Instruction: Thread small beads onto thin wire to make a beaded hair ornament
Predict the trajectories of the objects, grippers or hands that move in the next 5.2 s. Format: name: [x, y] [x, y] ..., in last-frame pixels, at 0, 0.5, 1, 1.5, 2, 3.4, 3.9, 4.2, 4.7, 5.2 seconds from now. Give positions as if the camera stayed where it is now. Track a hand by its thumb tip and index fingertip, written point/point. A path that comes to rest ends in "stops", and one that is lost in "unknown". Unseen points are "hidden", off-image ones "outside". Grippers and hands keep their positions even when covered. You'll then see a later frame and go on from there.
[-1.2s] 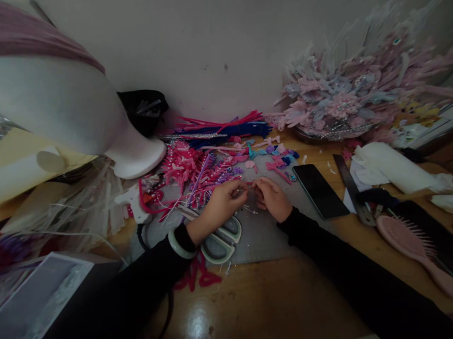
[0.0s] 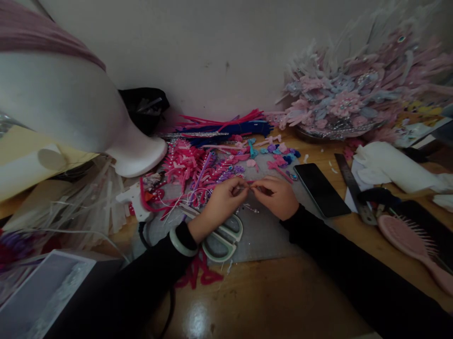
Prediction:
right hand: [253, 189]/[249, 190] [252, 190]/[251, 192] [254, 183]/[252, 188] [256, 192]/[249, 188] [251, 186]/[251, 191] [259, 190]/[256, 182] [257, 184]/[250, 183] [256, 186]/[250, 182] [254, 185]/[253, 183] [254, 187]/[251, 180]

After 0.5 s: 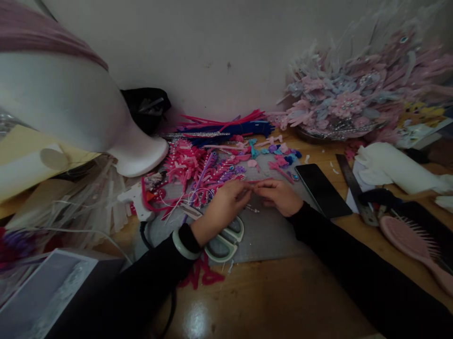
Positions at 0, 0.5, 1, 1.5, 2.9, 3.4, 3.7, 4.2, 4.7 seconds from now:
left hand: [249, 192]/[254, 190] [246, 189]/[249, 189] [247, 188]/[249, 189] [249, 189]/[251, 189] [248, 191]/[249, 192] [245, 184]/[245, 187] stops
right hand: [253, 190]/[253, 192] [256, 184]/[253, 188] [257, 193]/[250, 189] [253, 186]/[252, 191] [260, 190]/[257, 182] [258, 185]/[252, 183] [257, 186]/[251, 182] [255, 185]/[254, 183] [255, 188]/[252, 180]

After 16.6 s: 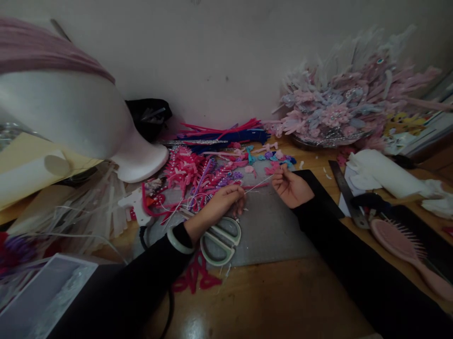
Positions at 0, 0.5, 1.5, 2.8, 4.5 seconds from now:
thin beaded wire: [256, 186] [257, 184] [265, 191] [254, 215] [241, 225]
left hand: [245, 194]/[245, 199] [246, 195]/[247, 197] [255, 207]/[252, 214] [249, 193]/[250, 201] [249, 195]/[244, 203]
right hand: [280, 163]/[284, 168] [282, 162]/[286, 167] [284, 161]/[289, 164] [249, 193]/[249, 195] [52, 294]/[58, 300]

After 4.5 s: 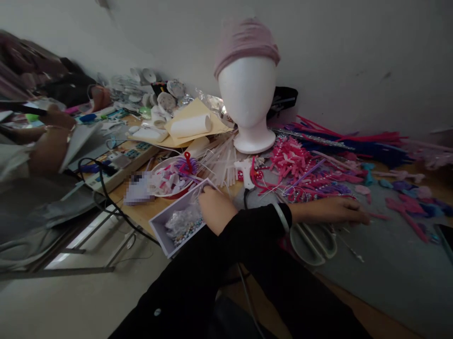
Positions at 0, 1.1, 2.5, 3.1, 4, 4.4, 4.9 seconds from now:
thin beaded wire: [347, 245] [349, 246] [347, 244] [351, 235] [353, 229] stops
small bead: hidden hidden [346, 168] [371, 215] [370, 217] [363, 216] [369, 217]
left hand: [378, 222]/[362, 226] [373, 223]/[366, 226] [341, 182]/[346, 216] [366, 218]/[357, 221] stops
right hand: [205, 201]/[201, 206] [202, 202]/[199, 207] [357, 168]/[366, 166] [375, 215]/[381, 213] [371, 218]/[373, 218] [367, 223]/[372, 217] [370, 219]/[375, 217]

